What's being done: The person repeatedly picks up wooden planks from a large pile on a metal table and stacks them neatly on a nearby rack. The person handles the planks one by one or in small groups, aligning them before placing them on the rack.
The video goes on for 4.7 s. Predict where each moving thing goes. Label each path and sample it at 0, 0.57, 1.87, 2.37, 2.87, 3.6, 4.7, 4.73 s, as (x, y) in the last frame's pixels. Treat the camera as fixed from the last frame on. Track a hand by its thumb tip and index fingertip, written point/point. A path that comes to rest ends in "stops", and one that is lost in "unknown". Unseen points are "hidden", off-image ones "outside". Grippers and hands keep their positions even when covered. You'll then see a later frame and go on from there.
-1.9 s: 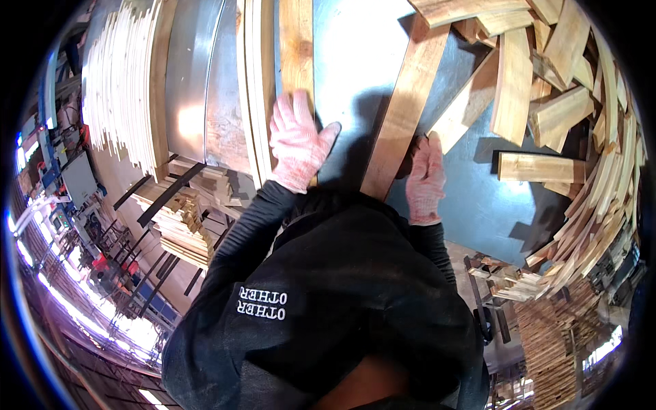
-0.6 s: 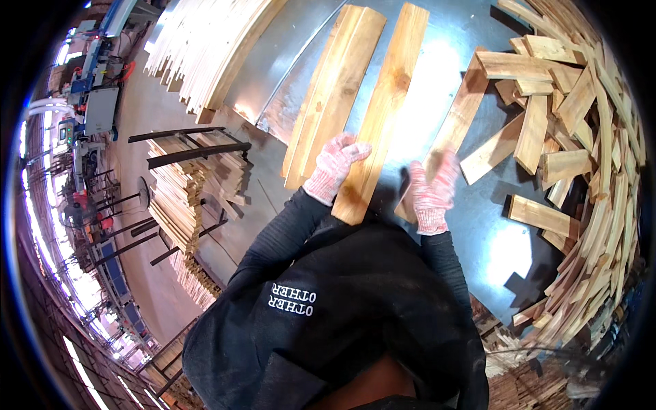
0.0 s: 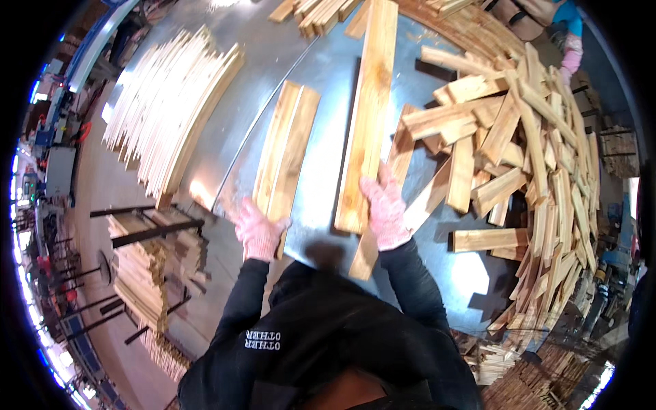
wide knotty wooden plank: (371, 111) (369, 9) (369, 9) (369, 9) hidden hidden hidden hidden
small bundle of pale planks: (284, 154) (298, 154) (293, 163) (266, 143) (273, 116) hidden hidden hidden
long tan wooden plank: (393, 179) (393, 179) (185, 217) (148, 314) (154, 311) (150, 266) hidden hidden
left hand: (283, 221)/(246, 198) (288, 226)/(267, 204) (189, 256)/(189, 250) (142, 309)/(148, 309) (149, 310)/(154, 314) (151, 268)/(152, 271) (440, 251)/(459, 247) (447, 251)/(462, 241)
right hand: (364, 179)/(373, 156) (347, 179)/(378, 151) (257, 189)/(301, 159) (245, 146)/(232, 146) (251, 140)/(249, 125) (213, 206)/(227, 184) (459, 247)/(481, 221) (463, 254)/(485, 228)

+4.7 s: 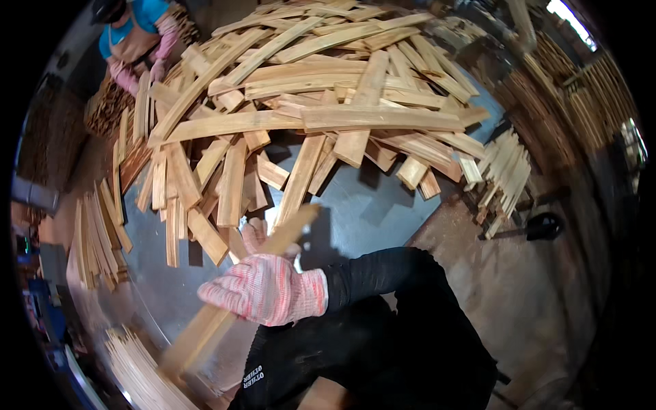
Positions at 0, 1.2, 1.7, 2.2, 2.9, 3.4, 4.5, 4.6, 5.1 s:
reddish wooden plank: (241, 289) (342, 230) (344, 217) (337, 241) (255, 323) (235, 344) (215, 352) (213, 357) (208, 363)
bundle of long wooden planks: hidden (337, 125) (367, 122) (318, 137) (260, 291) (223, 295) (240, 275) (240, 278) (249, 263)
left hand: (283, 255)/(271, 242) (324, 233)/(321, 223) (317, 217)/(311, 213) (308, 242)/(303, 234) (266, 322)/(261, 315) (240, 348)/(238, 343) (209, 349)/(208, 353) (206, 353)/(197, 360) (280, 295)/(247, 299)
right hand: (245, 275)/(225, 249) (328, 165)/(304, 129) (394, 124)/(399, 96) (392, 165)/(368, 126) (287, 301)/(268, 288) (256, 336)/(239, 315) (292, 300)/(277, 272) (288, 299)/(283, 284) (274, 282)/(273, 285)

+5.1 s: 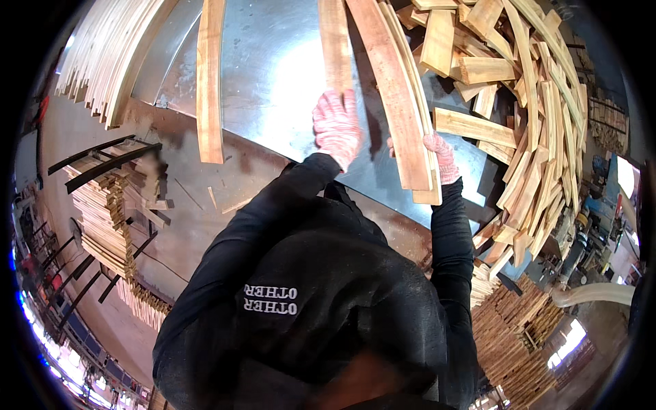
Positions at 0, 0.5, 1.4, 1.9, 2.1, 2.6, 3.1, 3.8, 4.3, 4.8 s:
reddish wooden plank: (210, 72) (210, 72) (210, 72) (210, 72) (210, 72) (210, 72) (210, 72) (226, 50) (269, 57) (270, 56)
bundle of long wooden planks: (398, 87) (333, 80) (329, 63) (310, 59) (306, 53) (242, 47) (157, 44) (152, 52) stops
pale yellow wooden plank: hidden hidden hidden hidden hidden hidden hidden hidden (149, 48) (134, 63)
left hand: (356, 128)/(338, 90) (326, 112)/(326, 105) (347, 126)/(303, 96) (295, 109)/(303, 107) (316, 113)/(279, 97) (241, 94)/(222, 75) (147, 93)/(133, 83) (238, 140)/(209, 113) (117, 122)/(128, 128) (101, 150)/(107, 145)
right hand: (430, 141)/(397, 128) (350, 148)/(343, 120) (348, 102)/(344, 104) (322, 115)/(329, 95) (313, 142)/(325, 115) (352, 132)/(350, 123) (297, 120)/(306, 104) (230, 103)/(244, 92) (270, 96)/(276, 89) (273, 96)/(280, 91)

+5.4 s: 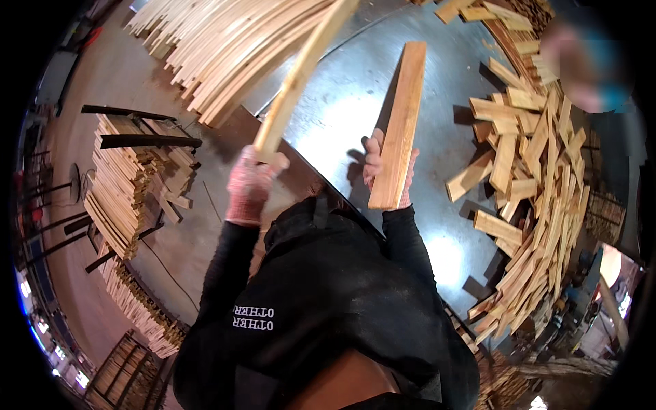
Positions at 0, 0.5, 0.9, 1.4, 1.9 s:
reddish wooden plank: (400, 123) (370, 114) (348, 49) (92, 197) (104, 212)
pale yellow wooden plank: (302, 72) (365, 119) (363, 50) (282, 61) (294, 55)
left hand: (249, 150)/(265, 147) (349, 191)/(344, 191) (326, 181)/(302, 154) (131, 217)/(131, 215) (130, 224)/(131, 227)
right hand: (417, 151)/(380, 133) (348, 150)/(360, 136) (296, 166)/(320, 118) (274, 60)/(298, 60) (284, 94)/(286, 92)

